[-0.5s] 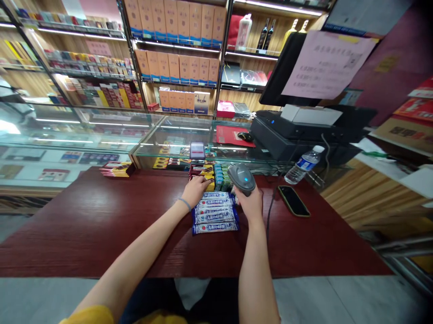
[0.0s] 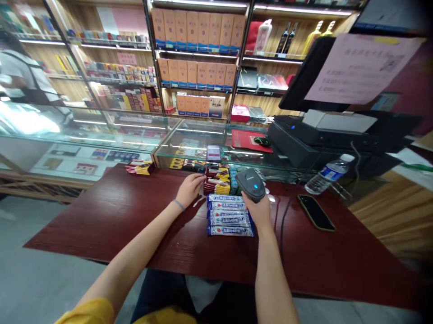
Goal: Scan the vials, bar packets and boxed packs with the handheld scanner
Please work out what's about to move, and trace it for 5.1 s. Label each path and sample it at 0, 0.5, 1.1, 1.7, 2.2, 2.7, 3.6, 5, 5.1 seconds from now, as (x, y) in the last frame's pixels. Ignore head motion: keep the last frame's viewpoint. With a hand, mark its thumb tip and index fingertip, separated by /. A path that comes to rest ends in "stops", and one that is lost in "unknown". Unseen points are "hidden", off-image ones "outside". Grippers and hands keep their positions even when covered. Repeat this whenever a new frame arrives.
dark grey handheld barcode scanner: (241, 185) (223, 187) (210, 189) (214, 191) (220, 190) (218, 194) (251, 182) (220, 191) (217, 191)
yellow and maroon boxed pack: (140, 165) (140, 165) (140, 166) (142, 165) (190, 170) (189, 173) (221, 180) hidden hidden
left hand: (203, 184)/(205, 179) (154, 179)/(155, 172) (144, 175)/(150, 168) (141, 167)/(138, 163) (185, 173)/(183, 176) (185, 176)/(182, 177) (220, 184)/(225, 182) (154, 178)/(158, 172) (148, 177)/(153, 170)

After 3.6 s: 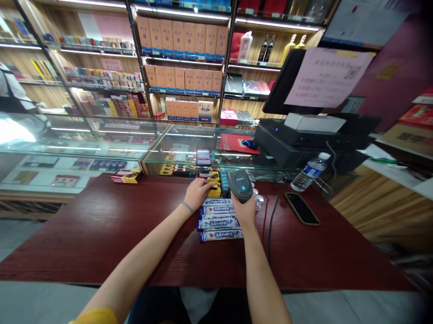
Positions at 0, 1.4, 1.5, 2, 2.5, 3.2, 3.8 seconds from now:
dark grey handheld barcode scanner: (240, 184) (211, 195) (208, 196) (206, 196) (213, 193) (215, 192) (211, 196)
yellow and maroon boxed pack: (127, 174) (127, 174) (127, 174) (129, 175) (130, 173) (176, 177) (177, 176)
left hand: (210, 188)/(216, 185) (142, 186)/(147, 180) (136, 185)/(141, 177) (130, 183)/(136, 176) (130, 175)/(128, 172) (175, 181)/(172, 181) (175, 181)/(172, 180)
right hand: (231, 192)/(239, 183) (206, 205)/(209, 195) (203, 205)/(207, 196) (202, 206)/(205, 193) (208, 204)/(213, 192) (213, 202)/(217, 192) (210, 208)/(212, 194)

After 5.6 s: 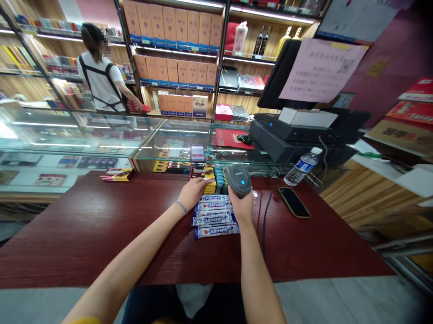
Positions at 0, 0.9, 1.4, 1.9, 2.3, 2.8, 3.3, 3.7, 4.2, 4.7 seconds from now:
dark grey handheld barcode scanner: (239, 179) (207, 191) (199, 195) (205, 191) (211, 186) (212, 187) (230, 179) (235, 179) (233, 179) (231, 180)
yellow and maroon boxed pack: (117, 173) (117, 173) (120, 175) (129, 168) (180, 166) (182, 165) (192, 155) (205, 170) stops
left hand: (205, 186)/(212, 182) (129, 182)/(133, 173) (124, 181)/(129, 174) (127, 169)/(126, 167) (176, 169)/(173, 170) (179, 169)/(175, 171) (189, 161)/(190, 156) (205, 175)/(209, 176) (205, 177)/(210, 173) (190, 173)/(199, 168)
right hand: (228, 186)/(233, 180) (202, 201)/(206, 188) (196, 205)/(198, 193) (200, 203)/(205, 188) (208, 197)/(213, 186) (210, 197)/(214, 188) (221, 188)/(228, 181) (225, 186)/(233, 179) (224, 187)/(232, 179) (221, 188)/(228, 182)

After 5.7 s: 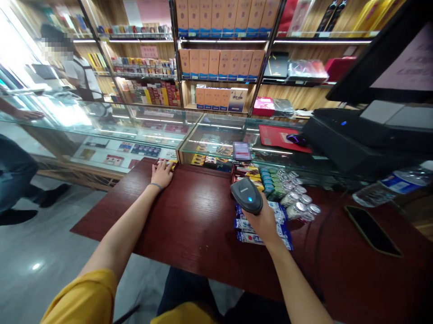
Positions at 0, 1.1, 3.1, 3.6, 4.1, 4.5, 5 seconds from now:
dark grey handheld barcode scanner: (247, 195) (263, 192) hidden hidden (267, 194) (257, 197) (257, 197)
yellow and maroon boxed pack: (168, 165) (219, 166) (254, 176) (253, 183) (244, 180) stops
left hand: (171, 172)/(174, 164) (215, 171)/(211, 170) (255, 187)/(259, 182) (251, 186)/(256, 180) (185, 175)/(188, 171) (173, 171)/(172, 163) (175, 171)/(171, 167)
right hand: (242, 206)/(246, 196) (259, 205)/(269, 191) unknown

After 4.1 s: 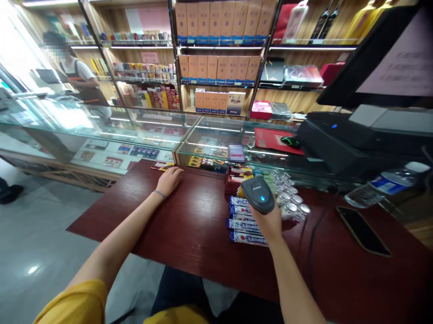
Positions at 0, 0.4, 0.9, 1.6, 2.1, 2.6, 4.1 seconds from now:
dark grey handheld barcode scanner: (258, 194) (249, 197) (249, 197) (251, 195) (252, 195) (256, 194) (261, 190)
yellow and maroon boxed pack: (163, 167) (166, 168) (168, 168) (194, 189) (197, 189) (208, 168) (213, 168)
left hand: (180, 176)/(184, 172) (170, 172)/(169, 164) (172, 172)/(168, 169) (193, 194)/(196, 187) (195, 191)/(194, 188) (202, 165)/(205, 169) (214, 173)/(209, 177)
right hand: (249, 203)/(256, 192) (242, 207)/(247, 196) (241, 206)/(247, 195) (242, 205)/(250, 195) (243, 205)/(251, 195) (248, 205)/(256, 192) (256, 201)/(260, 188)

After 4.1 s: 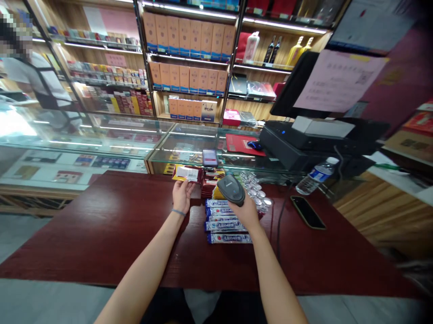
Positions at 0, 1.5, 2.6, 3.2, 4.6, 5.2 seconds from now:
dark grey handheld barcode scanner: (231, 190) (259, 189) (253, 193) (255, 195) (221, 206) (235, 199)
yellow and maroon boxed pack: (212, 184) (212, 184) (212, 184) (216, 186) (185, 177) (157, 166)
yellow and maroon boxed pack: (187, 174) (214, 174) stops
left hand: (189, 179)/(184, 183) (214, 181)/(220, 181) (208, 193)/(217, 182) (217, 192)/(223, 187) (183, 182)/(180, 180) (155, 172)/(154, 171)
right hand: (227, 201)/(231, 188) (255, 200)/(258, 188) (248, 203)/(254, 190) (247, 204)/(254, 194) (223, 218)/(222, 202) (229, 210)/(234, 198)

